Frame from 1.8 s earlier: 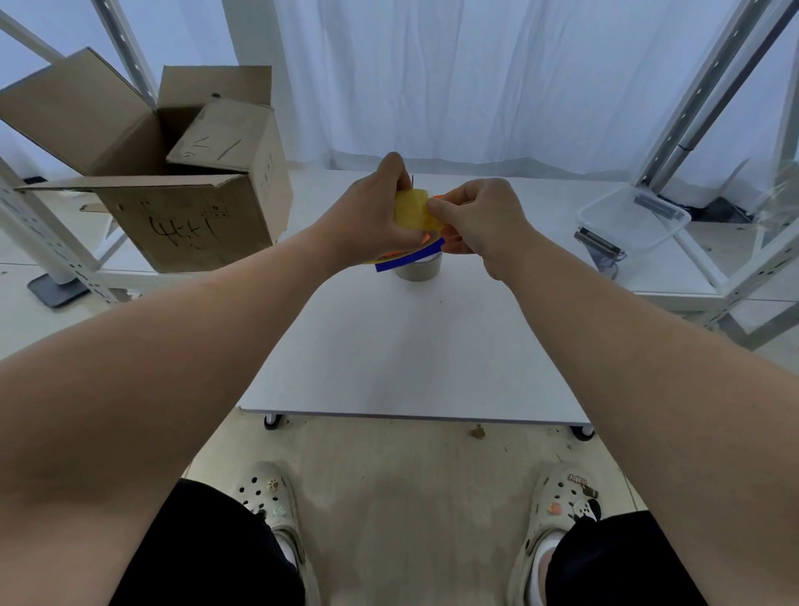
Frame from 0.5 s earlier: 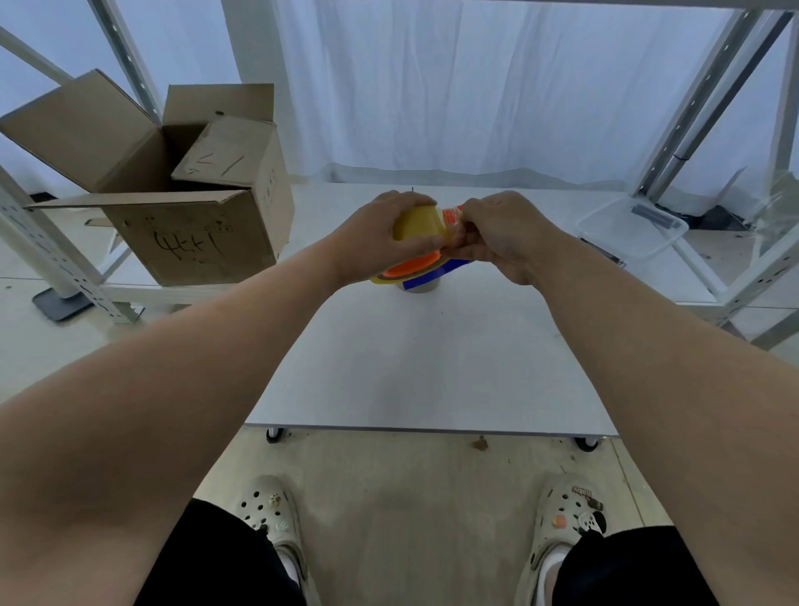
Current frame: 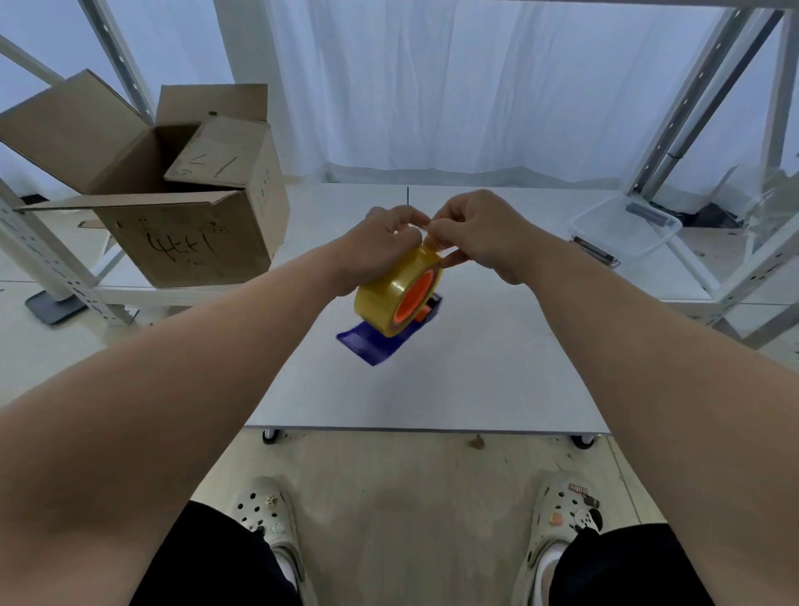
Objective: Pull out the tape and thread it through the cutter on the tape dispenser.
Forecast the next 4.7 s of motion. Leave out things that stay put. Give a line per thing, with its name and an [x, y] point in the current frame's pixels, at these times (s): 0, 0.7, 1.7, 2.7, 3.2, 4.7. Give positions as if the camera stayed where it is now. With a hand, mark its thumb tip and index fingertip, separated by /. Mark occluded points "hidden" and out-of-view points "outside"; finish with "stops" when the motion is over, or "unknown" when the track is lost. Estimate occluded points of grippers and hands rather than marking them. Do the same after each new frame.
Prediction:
orange and blue tape dispenser with yellowish tape roll: [397, 300] [392, 229] [442, 270] [427, 271] [423, 288] [415, 298]
left hand: [425, 231]/[438, 224] [379, 156]/[380, 153] [407, 238]/[415, 242] [409, 239]/[407, 247] [407, 251]/[403, 256] [409, 242]/[405, 250]
right hand: [433, 232]/[431, 238] [450, 208]/[440, 260] [444, 248]/[437, 222] [417, 276]/[430, 224] [412, 290]/[418, 240] [407, 296]/[411, 241]

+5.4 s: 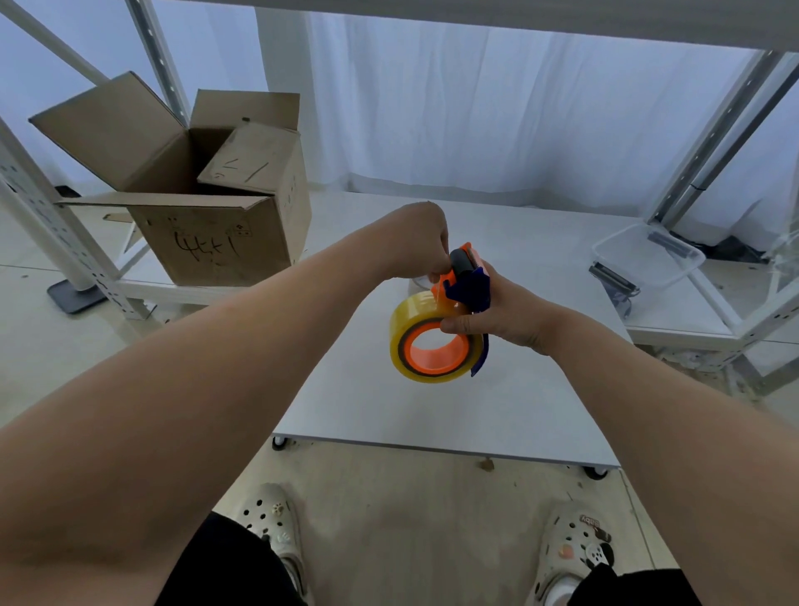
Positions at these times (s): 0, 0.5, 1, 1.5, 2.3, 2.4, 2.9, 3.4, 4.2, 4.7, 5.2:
orange and blue tape dispenser with yellowish tape roll: [444, 321] [445, 314] [470, 303] [478, 316] [450, 309] [448, 304] [456, 316] [454, 312] [447, 320] [463, 331] [471, 326]
left hand: [446, 261]/[436, 270] [445, 244]/[439, 253] [452, 238]/[455, 213] [454, 273]/[467, 262] [476, 246]/[469, 245] [473, 243]/[468, 240] [472, 242]/[469, 241] [455, 243]/[452, 243] [472, 244]/[471, 242] [479, 234]/[473, 232] [487, 224]/[482, 221]
right hand: [438, 325]/[440, 265] [444, 305]/[442, 267] [476, 266]/[472, 242] [483, 283]/[475, 258] [468, 271]/[482, 257] [473, 275]/[480, 257] [467, 271]/[462, 250] [475, 275]/[463, 243] [469, 288]/[448, 261] [483, 258]/[428, 262] [508, 202]/[437, 240]

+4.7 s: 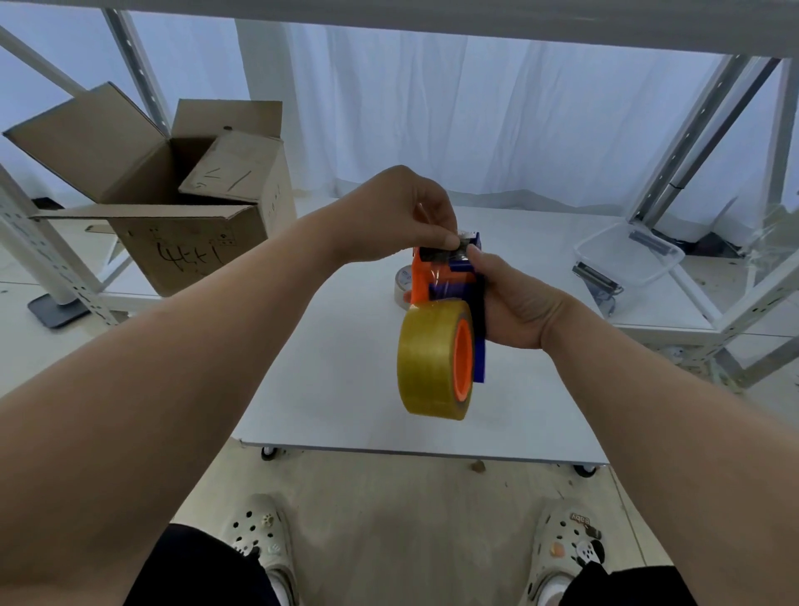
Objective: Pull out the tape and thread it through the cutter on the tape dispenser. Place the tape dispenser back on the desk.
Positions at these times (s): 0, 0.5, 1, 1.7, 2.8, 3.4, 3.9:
orange and blue tape dispenser with yellowish tape roll: [442, 335] [451, 329] [458, 338] [453, 340] [410, 335] [422, 335] [435, 334]
left hand: [455, 239]/[450, 237] [462, 229]/[457, 226] [467, 238]/[467, 232] [439, 245]/[436, 242] [435, 262]/[427, 260] [433, 319]/[412, 245] [469, 302]/[439, 276]
right hand: [457, 263]/[408, 267] [483, 206]/[415, 246] [472, 218]/[412, 260] [447, 234]/[409, 272] [427, 282]/[424, 283] [443, 267]/[450, 272] [460, 259]/[465, 266]

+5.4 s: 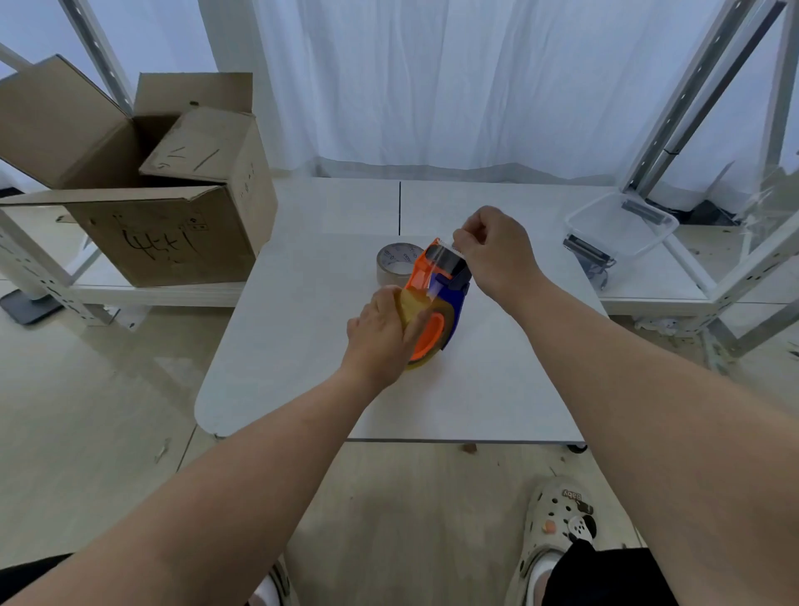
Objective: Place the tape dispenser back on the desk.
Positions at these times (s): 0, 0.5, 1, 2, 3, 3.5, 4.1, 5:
orange and blue tape dispenser with yellowish tape roll: [431, 310] [431, 313] [430, 318] [419, 305] [416, 313] [411, 313] stops
left hand: [428, 306]/[399, 293] [466, 279]/[433, 248] [460, 288]/[425, 254] [443, 280]/[416, 219] [416, 298]/[386, 252] [416, 284]/[401, 245] [396, 285]/[385, 265] [391, 279]/[384, 262]
right hand: [464, 227]/[466, 233] [459, 226]/[462, 231] [481, 210]/[481, 219] [463, 194]/[465, 198] [425, 258]/[428, 262] [417, 260]/[417, 267] [423, 263]/[419, 279] [403, 279]/[423, 278]

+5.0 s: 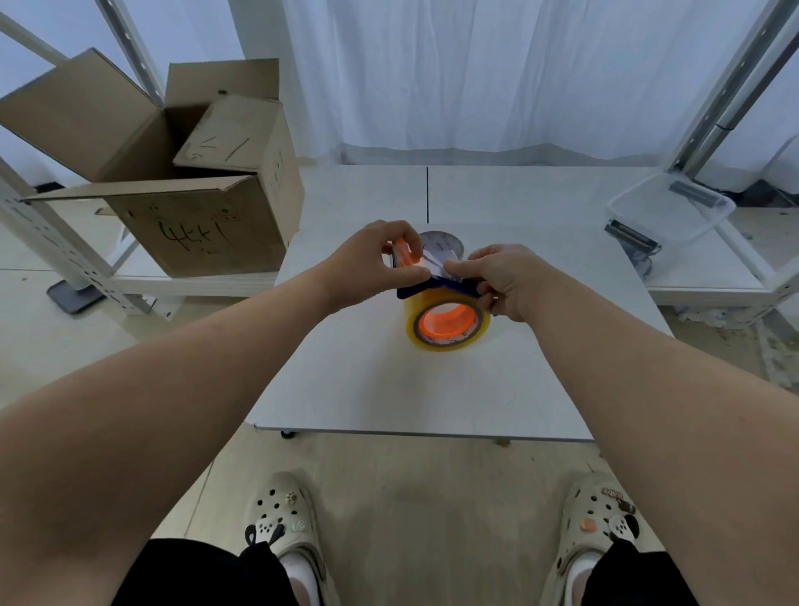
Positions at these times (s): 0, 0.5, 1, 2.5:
orange and blue tape dispenser with yellowish tape roll: [444, 305] [446, 305] [443, 298] [506, 285]
left hand: [431, 270]/[423, 252] [434, 267]/[427, 250] [429, 252]/[424, 239] [447, 244]/[435, 232]
right hand: [442, 270]/[462, 269] [475, 275]/[483, 269] [445, 296]/[446, 257] [524, 262]/[531, 262]

